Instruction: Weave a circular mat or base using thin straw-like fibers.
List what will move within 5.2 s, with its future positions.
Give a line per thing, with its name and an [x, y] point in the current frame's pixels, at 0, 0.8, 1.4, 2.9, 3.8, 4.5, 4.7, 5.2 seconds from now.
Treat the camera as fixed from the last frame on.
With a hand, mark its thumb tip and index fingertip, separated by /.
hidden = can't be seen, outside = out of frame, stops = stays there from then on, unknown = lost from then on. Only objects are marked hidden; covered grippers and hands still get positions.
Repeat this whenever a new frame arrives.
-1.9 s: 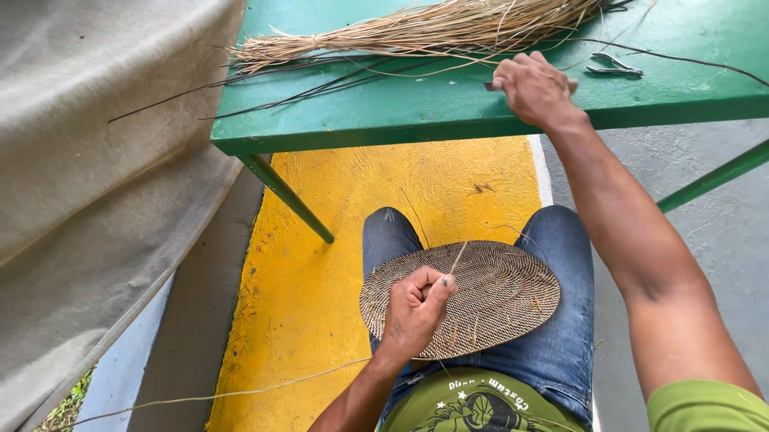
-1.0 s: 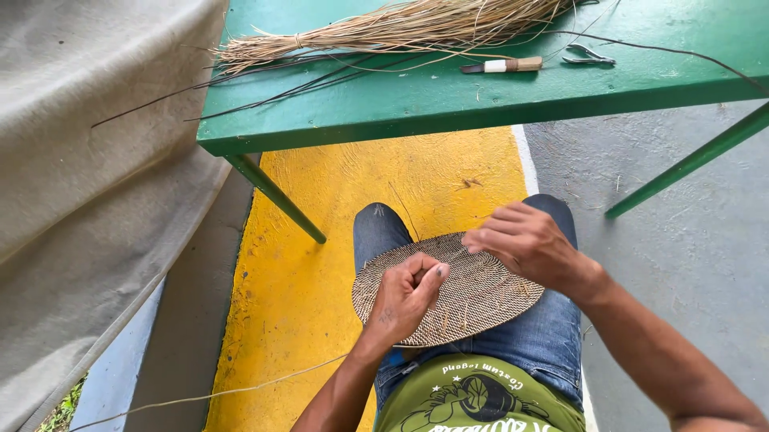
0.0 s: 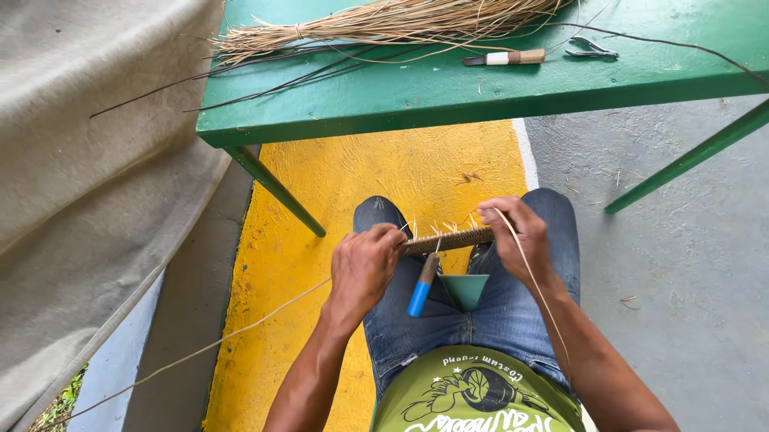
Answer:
oval woven mat: [442, 242] [450, 222] [449, 217] [447, 234] [449, 228] [447, 220] stops
blue-handled awl: [423, 286] [436, 262] hidden [486, 269] hidden [713, 262] [699, 297] hidden
thin straw weaving strand: [531, 274] [547, 263] [530, 320] [545, 281] [536, 268] [737, 387] [642, 265] [574, 245]
left hand: [402, 248]/[401, 239] [433, 221]/[433, 212] [422, 205]/[419, 202] [425, 245]/[428, 234] [430, 224]/[435, 211] [422, 212]/[439, 193] [415, 207]/[433, 189] [423, 201]/[446, 184]
right hand: [487, 211]/[485, 205] [455, 249]/[451, 251] [435, 287]/[435, 286] [451, 225]/[442, 230] [460, 216]/[460, 209] [744, 203]/[728, 205] [694, 243]/[678, 220] [510, 207]/[524, 197]

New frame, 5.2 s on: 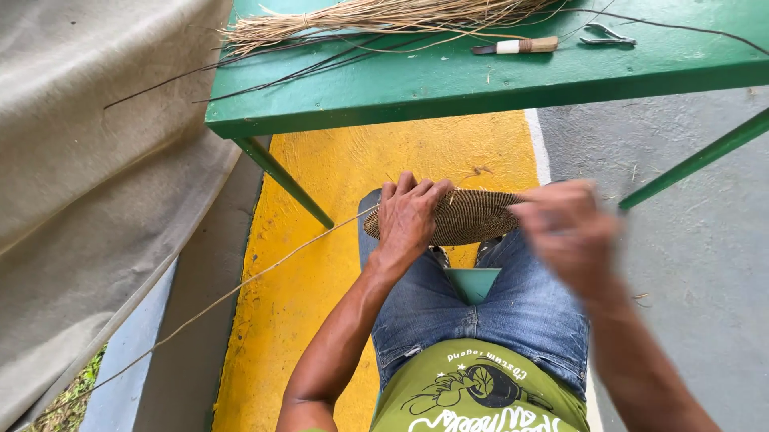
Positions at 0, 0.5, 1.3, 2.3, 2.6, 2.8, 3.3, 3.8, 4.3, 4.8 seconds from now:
oval woven mat: [455, 217] [448, 219] [450, 230] stops
blue-handled awl: hidden hidden [496, 225] [498, 220] [500, 225] [500, 228] [503, 237] [506, 247] hidden hidden
thin straw weaving strand: [580, 250] [474, 214] [409, 346] [515, 323] [516, 311] [499, 270] [532, 197] [496, 238] [540, 288] [549, 296]
left hand: [429, 201]/[452, 184] [438, 206]/[444, 192] [427, 242]/[451, 220] [431, 239]/[443, 215] [432, 239]/[441, 221] [433, 239]/[442, 223] [445, 221]/[447, 203] [438, 217]/[443, 205] [452, 232]/[461, 216] [436, 233]/[445, 219]
right hand: [516, 208]/[531, 199] [511, 233]/[502, 231] [470, 214]/[466, 206] [467, 213]/[464, 206] [463, 215]/[456, 214] [456, 218]/[453, 218] [456, 227]/[453, 218] [468, 241]/[469, 214] [488, 236]/[482, 230] [464, 252]/[471, 233]

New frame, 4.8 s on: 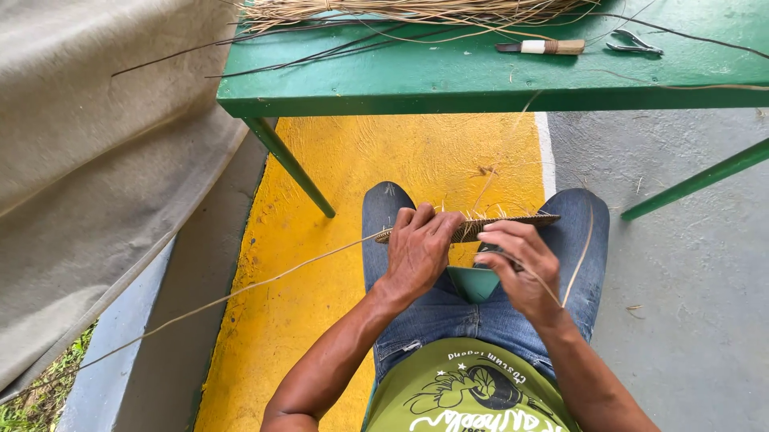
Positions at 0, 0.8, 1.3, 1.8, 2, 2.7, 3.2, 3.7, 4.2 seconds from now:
blue-handled awl: hidden hidden hidden [649, 337] [504, 248] hidden hidden hidden hidden
thin straw weaving strand: [565, 300] [566, 226] [530, 274] [581, 385] [466, 295] [546, 285] [511, 263] [529, 196] [490, 138]
left hand: [450, 231]/[461, 217] [448, 225]/[471, 198] [455, 202]/[457, 192] [451, 200]/[458, 192] [452, 217]/[462, 204] [447, 234]/[457, 216] [448, 228]/[458, 209] [448, 187]/[461, 176] [449, 201]/[456, 191]
right hand: [479, 252]/[488, 233] [486, 172]/[498, 156] [471, 226]/[467, 222] [590, 260]/[580, 249] [481, 192]/[471, 176] [473, 209]/[469, 208] [467, 210]/[465, 208] [485, 202]/[489, 188] [477, 170]/[479, 171]

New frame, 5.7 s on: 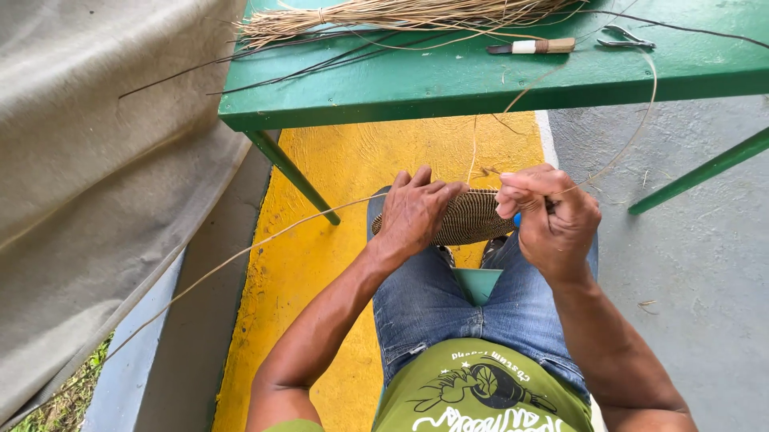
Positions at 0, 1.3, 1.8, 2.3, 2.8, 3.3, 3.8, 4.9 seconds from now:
blue-handled awl: [521, 216] hidden hidden hidden [504, 201] [501, 194] [511, 198] [508, 203]
thin straw weaving strand: [625, 150] [579, 287] [528, 219] [552, 209] [564, 246] [572, 228] [486, 158] [477, 173]
left hand: [448, 207]/[464, 187] [444, 191]/[455, 182] [444, 185]/[450, 181] [446, 193]/[450, 187] [442, 213]/[453, 197] [441, 214]/[453, 195] [444, 218]/[457, 199] [447, 222]/[457, 205]
right hand: [512, 180]/[511, 177] [461, 215]/[476, 190] [462, 195]/[465, 188] [460, 200]/[464, 192] [472, 202]/[464, 194] [472, 200]/[463, 191] [481, 193]/[484, 168] [474, 210]/[477, 209]

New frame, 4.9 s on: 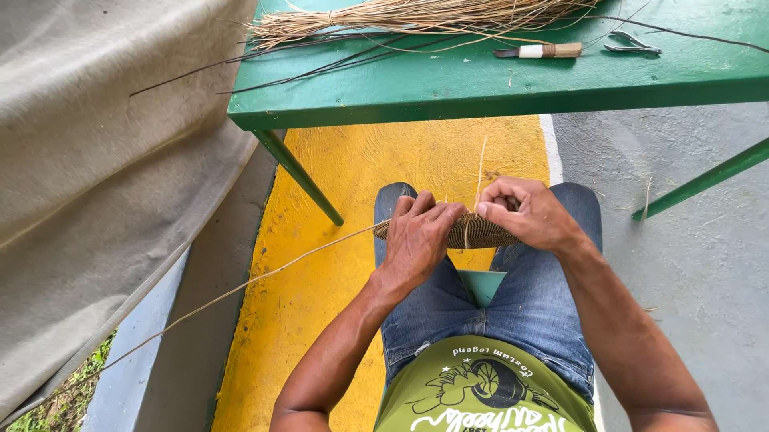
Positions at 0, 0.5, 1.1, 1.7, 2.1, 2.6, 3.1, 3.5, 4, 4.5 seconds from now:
oval woven mat: [465, 230] [468, 223] [470, 226] [465, 224] [470, 218] [469, 213] [466, 222] [464, 218] [463, 224] [467, 229]
blue-handled awl: [512, 204] [516, 226] [522, 256] [523, 231] [524, 216] [524, 200] [610, 244] [764, 324] [602, 246] [520, 207]
thin straw weaving strand: [481, 174] [540, 258] [591, 212] [511, 121] [549, 139] [534, 93] [488, 147] [584, 258] [512, 272] [540, 269]
left hand: [450, 223]/[461, 206] [459, 205]/[465, 194] [463, 209]/[471, 185] [451, 196]/[465, 184] [467, 191]/[478, 176] [455, 185]/[483, 167] [463, 194]/[479, 174] [458, 188]/[481, 170] [464, 212]/[477, 185] [457, 215]/[458, 206]
right hand: [478, 211]/[481, 210] [467, 223]/[472, 211] [494, 235]/[501, 231] [484, 174]/[487, 160] [489, 180]/[493, 174] [479, 156]/[480, 157] [473, 191]/[479, 184] [592, 245]/[595, 241] [486, 191]/[483, 178] [489, 191]/[485, 187]

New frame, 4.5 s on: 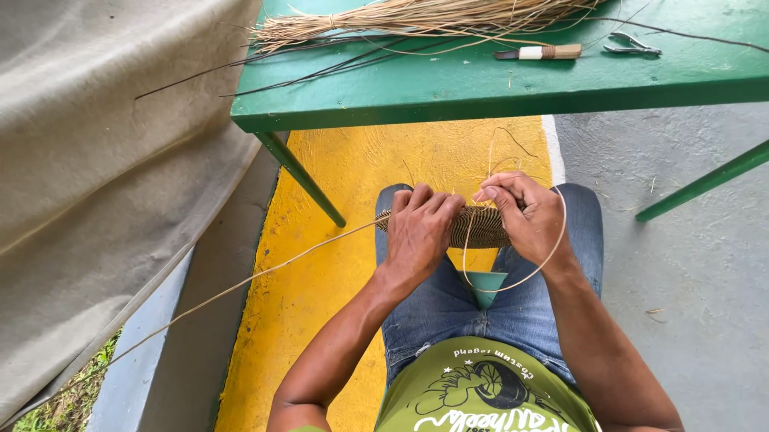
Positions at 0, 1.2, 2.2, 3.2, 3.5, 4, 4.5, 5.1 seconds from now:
oval woven mat: [467, 227] [468, 236] [474, 213] [462, 208] [464, 208] [469, 210] [468, 222] [471, 220]
blue-handled awl: [520, 204] [513, 230] hidden hidden hidden [561, 241] hidden hidden
thin straw weaving strand: [541, 266] [550, 319] [531, 213] [468, 144] [485, 115] [652, 171] [486, 209] [577, 255]
left hand: [458, 213]/[459, 203] [455, 250]/[459, 236] [461, 205]/[458, 195] [446, 187]/[470, 171] [448, 186]/[467, 169] [455, 194]/[476, 179] [446, 201]/[468, 185] [461, 200]/[465, 188]
right hand: [490, 189]/[486, 184] [484, 229]/[480, 227] [563, 161]/[575, 143] [488, 164]/[492, 157] [468, 183]/[469, 181] [573, 199]/[585, 193] [507, 186]/[509, 177] [482, 200]/[487, 192]

